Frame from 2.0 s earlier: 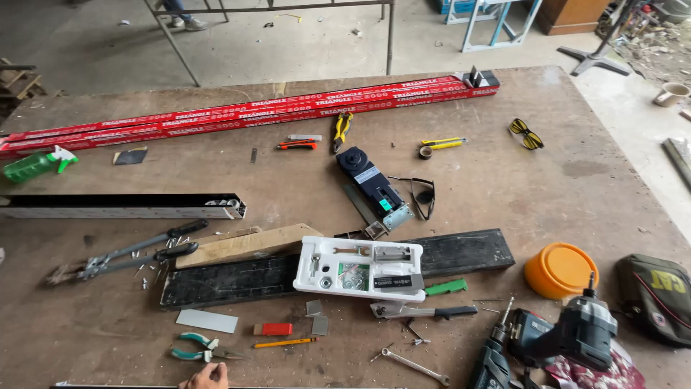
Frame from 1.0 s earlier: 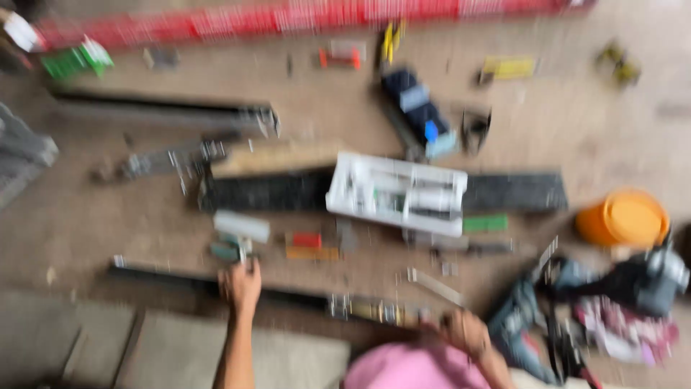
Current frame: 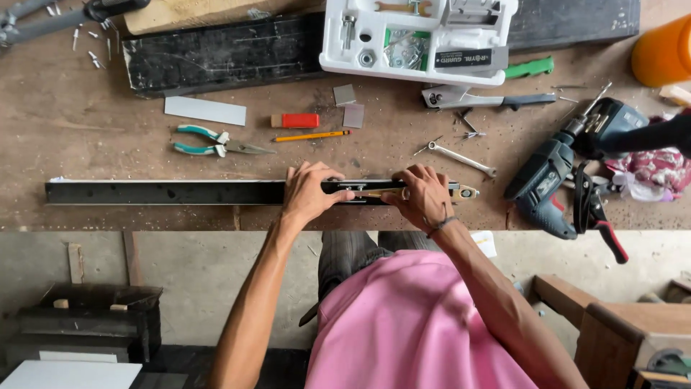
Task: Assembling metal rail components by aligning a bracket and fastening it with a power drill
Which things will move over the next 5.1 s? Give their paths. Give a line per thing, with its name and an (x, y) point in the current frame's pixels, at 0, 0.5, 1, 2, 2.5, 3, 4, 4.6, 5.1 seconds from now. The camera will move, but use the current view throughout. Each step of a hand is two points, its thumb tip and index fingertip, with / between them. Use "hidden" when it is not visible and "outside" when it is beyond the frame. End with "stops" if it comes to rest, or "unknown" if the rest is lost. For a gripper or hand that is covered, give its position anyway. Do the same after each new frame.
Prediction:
black channel rail with brass pivot arm: (259, 193) (252, 193) (267, 196) (302, 189) (264, 206) (242, 208) (255, 209) (246, 208) (178, 173)
left hand: (354, 197)/(342, 180) (351, 197)/(345, 183) (361, 213)/(355, 180) (313, 208)/(305, 174) (300, 214)/(279, 187) (287, 214)/(281, 186) (287, 214)/(285, 194) (294, 213)/(279, 187) (243, 183)/(238, 153)
right hand: (386, 198)/(398, 179) (394, 203)/(410, 183) (529, 218)/(549, 209) (469, 194)/(469, 182) (463, 192)/(462, 180) (459, 202)/(482, 186) (459, 214)/(483, 197) (406, 210)/(409, 175) (366, 151)/(373, 114)

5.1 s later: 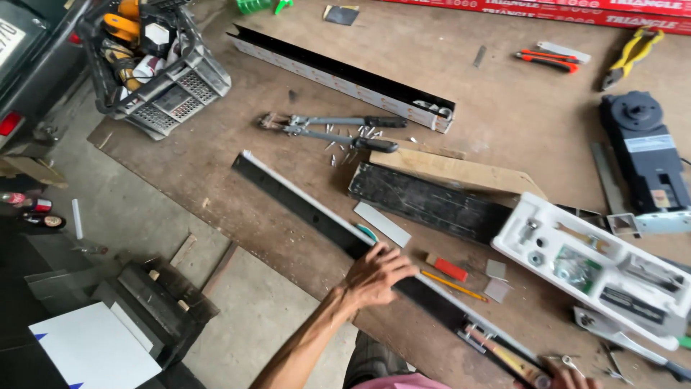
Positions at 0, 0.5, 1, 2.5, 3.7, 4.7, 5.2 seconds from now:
black channel rail with brass pivot arm: (389, 270) (337, 88) (307, 41) (550, 118) stops
silver combination wrench: (595, 381) (595, 381) (595, 381) (595, 381) (595, 381) (595, 381) outside
left hand: (402, 290)/(418, 270) (362, 132)/(370, 103) (337, 94)/(348, 65) (360, 332)/(357, 331) (540, 341)/(540, 337) outside/(592, 371) (562, 379)/(558, 381)
right hand: (514, 322)/(533, 295) (445, 176)/(460, 145) (410, 118)/(416, 92) outside outside outside outside

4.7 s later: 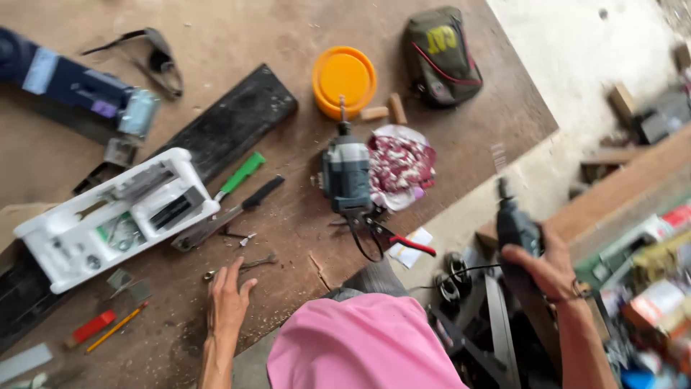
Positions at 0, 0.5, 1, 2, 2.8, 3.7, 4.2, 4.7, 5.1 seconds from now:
corded power drill: (518, 238) (474, 156) (449, 159) stops
silver combination wrench: (244, 267) (260, 281) (176, 273) outside stops
white foam parts tray: (117, 219) (117, 219) (117, 219) (119, 221) (174, 168) (159, 177) (147, 175) outside outside
wide black rectangular metal tube: (178, 157) (178, 157) (178, 157) (178, 157) (178, 157) (178, 157) (178, 157) (178, 157) (177, 212)
small gray metal bracket block: (146, 183) (146, 183) (146, 183) (146, 183) (146, 183) (265, 203) (281, 205) (247, 155) (287, 105)
left hand: (257, 283)/(242, 262) (244, 283)/(248, 284) (151, 277)/(153, 284) (46, 267)/(38, 263) (102, 278)/(103, 260) (176, 231)/(122, 168) (171, 225)/(121, 153) outside (31, 292)/outside
right hand: (506, 251)/(522, 229) (456, 132)/(480, 145) (435, 221)/(448, 212) (191, 217)/(203, 189) (213, 140)/(200, 110) (257, 192)/(266, 184) (272, 204)/(273, 201) (246, 155)/(257, 141) (292, 104)/(306, 108)

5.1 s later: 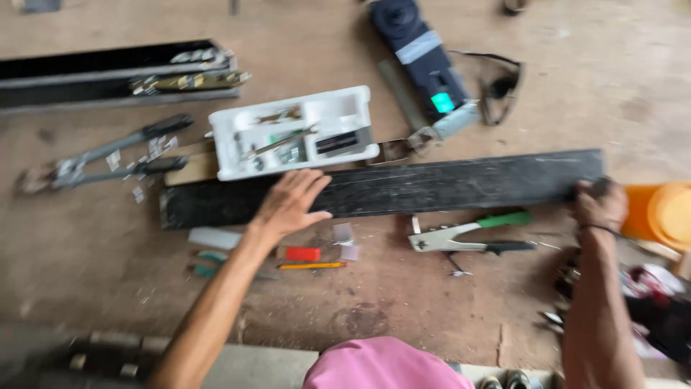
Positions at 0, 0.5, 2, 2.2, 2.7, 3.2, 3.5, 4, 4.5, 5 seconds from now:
silver combination wrench: (280, 143) (280, 143) (280, 143) (280, 143) (298, 138) (294, 111) (291, 113) (283, 113) stops
wide black rectangular metal tube: (383, 190) (357, 205) (261, 315) (286, 318) (272, 319) stops
small gray metal bracket block: (599, 189) hidden outside (535, 370) (508, 326) (502, 318) (495, 314) (492, 308) stops
left hand: (329, 211)/(325, 169) (280, 252)/(274, 196) (369, 362)/(402, 319) (385, 360)/(393, 312) (288, 158)/(287, 145) (284, 111)/(281, 117) (276, 124)/(279, 120) (251, 125)/(257, 124) (276, 150)/(277, 145) (293, 159)/(296, 156)
right hand: (583, 183)/(592, 195) (597, 200)/(579, 223) outside/(547, 375) (526, 363)/(533, 351) (495, 319)/(515, 309) (492, 315)/(518, 308) (488, 312)/(518, 307) (483, 308)/(511, 306) stops

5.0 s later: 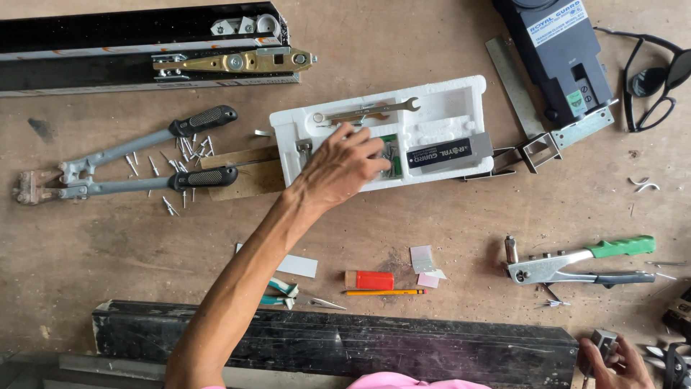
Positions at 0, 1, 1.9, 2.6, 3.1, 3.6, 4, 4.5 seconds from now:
small silver screws: hidden hidden hidden (342, 166) hidden hidden hidden (328, 198)
left hand: (376, 171)/(382, 168) (380, 165)/(374, 174) (384, 167)/(374, 166) (347, 154)/(350, 157) (370, 165)/(372, 157) (371, 161)/(369, 171) (375, 165)/(367, 178) (343, 202)/(346, 198)
right hand: (585, 340)/(618, 338) (585, 340)/(615, 336) (583, 340)/(616, 336) (506, 248)/(507, 239) (386, 151)/(386, 142) (389, 155)/(393, 153) (396, 157)/(395, 155) (394, 170)/(397, 169)

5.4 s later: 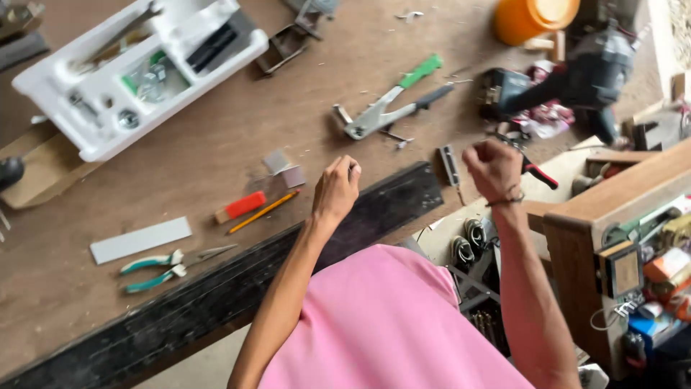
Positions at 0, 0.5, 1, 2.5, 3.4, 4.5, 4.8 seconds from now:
wide black rectangular metal tube: (221, 292) (221, 292) (221, 292) (221, 292) (221, 292) (254, 289) (253, 299)
small gray metal bracket block: (448, 165) (448, 165) (448, 165) hidden (452, 162) (457, 198) (457, 199)
small silver screws: (351, 168) (386, 176) (447, 212) hidden hidden hidden hidden
left hand: (355, 168)/(354, 171) (389, 173)/(395, 161) (448, 220)/(439, 192) (394, 191)/(391, 172) (425, 184)/(424, 182) (456, 248)/(445, 191) (460, 251)/(446, 194)
right hand: (462, 148)/(465, 151) (481, 164)/(483, 152) (464, 217)/(460, 217) (430, 174)/(432, 174) (458, 171)/(468, 164) (476, 191)/(458, 190) (475, 200)/(455, 197)

